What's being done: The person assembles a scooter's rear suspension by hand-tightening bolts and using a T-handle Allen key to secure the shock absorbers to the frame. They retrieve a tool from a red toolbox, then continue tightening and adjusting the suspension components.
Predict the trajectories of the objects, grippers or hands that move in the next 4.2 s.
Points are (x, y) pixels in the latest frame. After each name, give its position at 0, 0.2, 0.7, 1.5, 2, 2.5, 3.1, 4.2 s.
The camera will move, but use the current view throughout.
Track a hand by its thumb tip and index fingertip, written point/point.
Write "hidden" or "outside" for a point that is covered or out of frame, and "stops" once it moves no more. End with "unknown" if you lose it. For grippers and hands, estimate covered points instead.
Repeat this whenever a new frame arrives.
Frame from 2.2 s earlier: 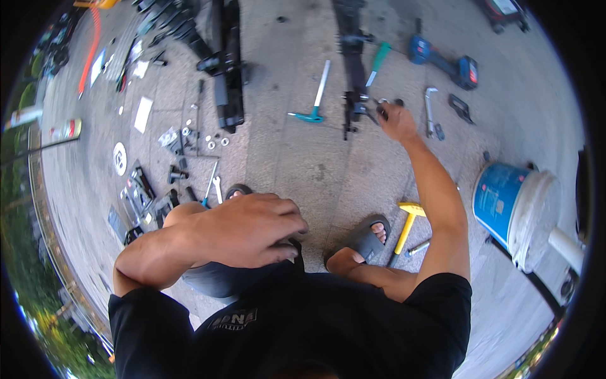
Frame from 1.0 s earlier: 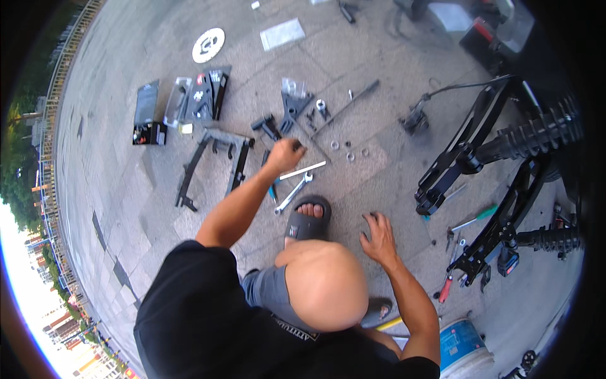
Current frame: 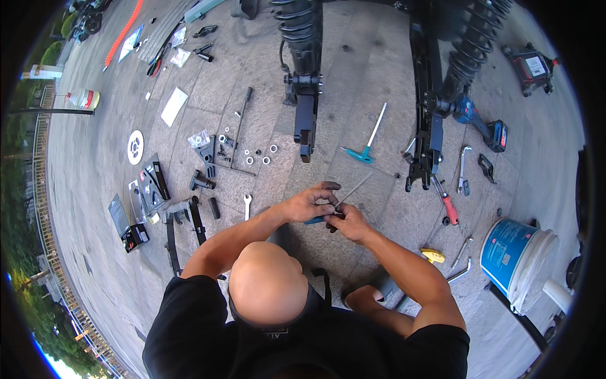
blue T-handle Allen key: (333, 208) (354, 182) (361, 70) (359, 64) (351, 59) (357, 62) (383, 77) hidden
left hand: (330, 213)/(337, 205) (315, 196)/(320, 190) (271, 67)/(275, 70) (304, 46)/(311, 51) (308, 46)/(312, 52) (309, 46)/(312, 49) (333, 44)/(329, 50) (158, 295)/(166, 301)
right hand: (325, 219)/(322, 209) (350, 187)/(352, 173) (353, 64)/(359, 58) (353, 63)/(355, 55) (344, 65)/(356, 64) (343, 56)/(355, 59) (414, 51)/(393, 57) (107, 57)/(124, 61)

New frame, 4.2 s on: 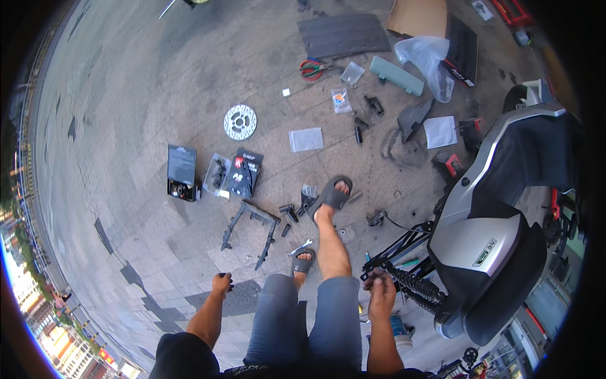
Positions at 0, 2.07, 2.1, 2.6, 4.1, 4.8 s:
dark rectangular mat: (343, 35) (317, 322) (317, 332) (284, 284) (302, 286) (296, 268)
left hand: (230, 275)/(229, 277) (283, 315)/(293, 331) (280, 326)/(293, 342) (302, 309)/(309, 299) (362, 312)/(364, 306) (309, 285)/(314, 278)
right hand: (377, 280)/(375, 272) (289, 358)/(294, 355) (287, 362)/(292, 359) (276, 312)/(274, 311) (321, 311)/(329, 312) (356, 308)/(362, 303)

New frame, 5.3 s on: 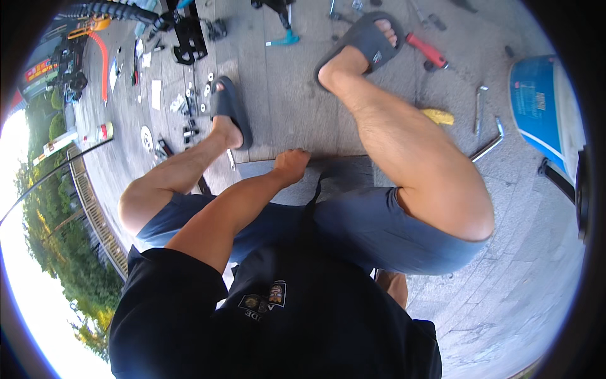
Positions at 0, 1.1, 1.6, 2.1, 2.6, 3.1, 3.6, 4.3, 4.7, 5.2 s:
left hand: (299, 167)/(302, 165) (289, 116)/(289, 101) (142, 18)/(155, 14) (159, 21)/(189, 9) (165, 13)/(191, 9) (174, 10)/(191, 5) (178, 9)/(194, 6) stops
right hand: (341, 54)/(361, 50) (449, 235)/(453, 246) (301, 34)/(302, 18) outside (244, 4)/(244, 1) outside outside/(254, 10) outside/(231, 20) outside (218, 13)/(213, 12)

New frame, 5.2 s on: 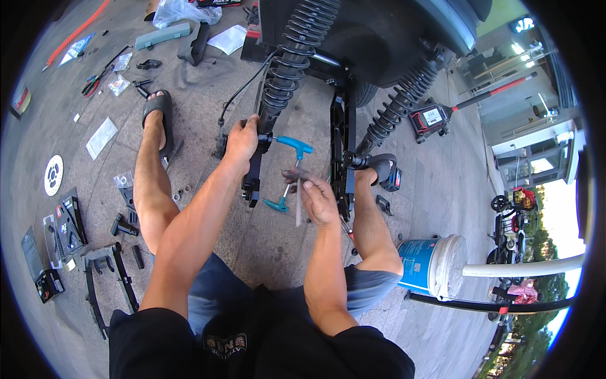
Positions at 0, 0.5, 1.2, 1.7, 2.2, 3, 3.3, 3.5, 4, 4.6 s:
blue T-handle Allen key: (299, 153) (299, 132) (292, 143) (288, 155) (285, 152) (281, 146) (278, 145) (273, 145) (273, 152) (276, 153)
left hand: (254, 114)/(258, 125) (250, 118)/(256, 122) (252, 116)/(258, 123) (246, 119)/(256, 122) (246, 119)/(257, 123) (246, 118)/(255, 122) (244, 120)/(250, 119) (242, 119)/(245, 121) (238, 122)/(248, 123) (242, 123)/(250, 123)
right hand: (304, 182)/(292, 170) (305, 99)/(294, 100) (303, 143)/(294, 140) (289, 151)/(280, 157) (289, 147)/(279, 153) (294, 138)/(274, 154) (303, 138)/(278, 145) (300, 141)/(277, 140) (282, 165)/(274, 167) (280, 157)/(276, 164)

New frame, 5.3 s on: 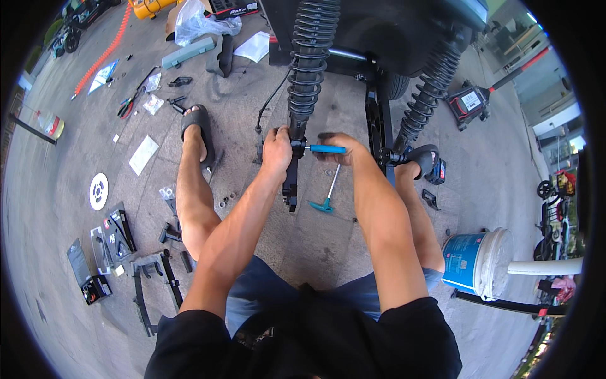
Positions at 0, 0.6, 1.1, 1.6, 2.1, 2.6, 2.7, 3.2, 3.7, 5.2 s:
blue T-handle Allen key: (328, 149) (336, 149) (327, 153) (330, 154) (336, 144) (346, 154) (343, 158) (330, 154) (328, 150) (327, 148)
left hand: (282, 126)/(287, 131) (280, 124)/(300, 143) (279, 129)/(288, 148) (281, 132)/(288, 147) (276, 133)/(290, 147) (274, 134)/(291, 149) (274, 134)/(287, 149) (277, 134)/(284, 148) (275, 136)/(284, 149) (275, 136)/(293, 143)
right hand: (318, 138)/(316, 140) (373, 126)/(349, 123) (326, 166)/(311, 175) (385, 142)/(358, 134) (347, 134)/(323, 136) (353, 145)/(354, 135) (353, 146)/(354, 134) (335, 130)/(329, 122) (328, 126)/(323, 122) (327, 131)/(328, 128)

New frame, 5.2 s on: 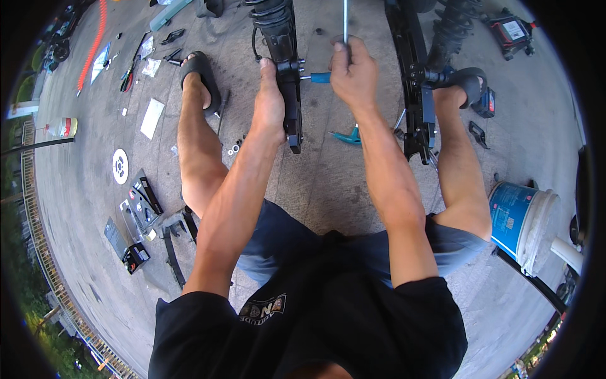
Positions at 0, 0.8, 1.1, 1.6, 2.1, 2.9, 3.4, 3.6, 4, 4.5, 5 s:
blue T-handle Allen key: (339, 68) (348, 78) (350, 68) (350, 82) (347, 69) (350, 69) (347, 82) (341, 70) (345, 80) (346, 68) (353, 79)
right hand: (335, 46)/(336, 43) (360, 95)/(337, 104) (351, 17)/(323, 29) (348, 128)/(339, 130) (354, 20)/(337, 27) (346, 36)/(331, 36) (355, 97)/(332, 99) (359, 53)/(337, 58) (356, 113)/(342, 91) (359, 37)/(336, 37) (343, 121)/(333, 114)

